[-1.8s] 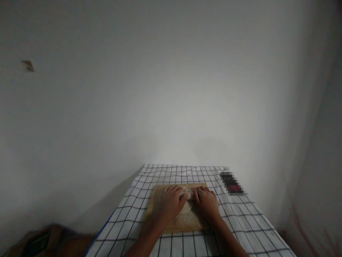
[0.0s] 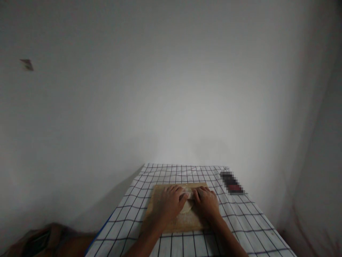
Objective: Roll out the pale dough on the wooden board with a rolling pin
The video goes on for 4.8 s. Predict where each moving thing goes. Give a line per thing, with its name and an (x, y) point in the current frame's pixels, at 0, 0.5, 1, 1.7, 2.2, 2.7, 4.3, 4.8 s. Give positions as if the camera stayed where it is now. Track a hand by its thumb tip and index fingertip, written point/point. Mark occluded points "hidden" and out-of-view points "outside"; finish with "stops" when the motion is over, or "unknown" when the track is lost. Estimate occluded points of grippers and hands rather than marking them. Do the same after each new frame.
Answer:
left hand: (187, 194)/(186, 194) (187, 194)/(186, 193) (187, 194)/(186, 194) (186, 193)/(186, 193) (186, 193)/(186, 195) (187, 194)/(187, 193) (186, 188)/(186, 189) (183, 188)/(185, 185)
right hand: (196, 190)/(196, 195) (196, 191)/(195, 194) (196, 190)/(195, 194) (196, 191)/(195, 195) (196, 191)/(196, 195) (197, 191)/(197, 197) (196, 186)/(193, 187) (197, 188)/(194, 186)

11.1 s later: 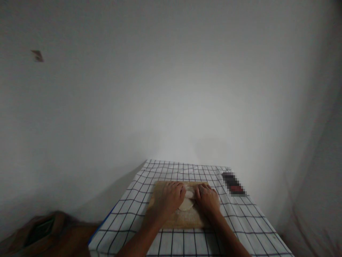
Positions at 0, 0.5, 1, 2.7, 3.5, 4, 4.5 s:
right hand: (198, 189)/(198, 193) (198, 188)/(198, 193) (198, 189)/(198, 194) (198, 187)/(197, 186) (194, 202)/(195, 191) (196, 183)/(194, 183) (197, 181)/(197, 182)

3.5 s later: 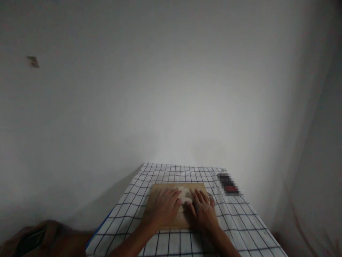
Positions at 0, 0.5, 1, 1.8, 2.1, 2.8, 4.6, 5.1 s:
wooden rolling pin: (185, 201) (185, 190) (185, 189) (183, 198) (184, 191) (185, 189) (184, 192) (183, 200)
left hand: (180, 199)/(183, 193) (180, 184)/(182, 183) (181, 180)/(181, 179) (178, 197)/(183, 191) (179, 186)/(180, 186) (180, 182)/(180, 183) (179, 188)/(180, 187) (179, 204)/(182, 192)
right hand: (190, 203)/(191, 192) (192, 185)/(190, 184) (193, 182)/(193, 183) (191, 198)/(190, 191) (192, 187)/(191, 187) (194, 185)/(193, 186) (192, 188)/(191, 188) (191, 201)/(188, 199)

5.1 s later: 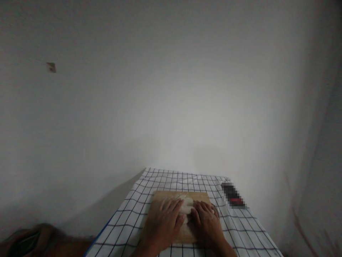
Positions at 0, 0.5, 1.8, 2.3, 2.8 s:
wooden rolling pin: (186, 210) (186, 199) stops
left hand: (182, 215)/(185, 201) (185, 193)/(183, 194) (185, 191)/(183, 194) unknown
right hand: (195, 212)/(192, 209) (195, 195)/(193, 195) stops

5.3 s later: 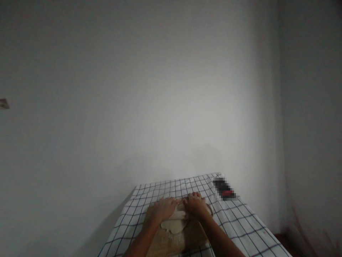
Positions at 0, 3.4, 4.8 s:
right hand: (185, 200)/(188, 198) (186, 198)/(186, 199) (187, 211)/(187, 212)

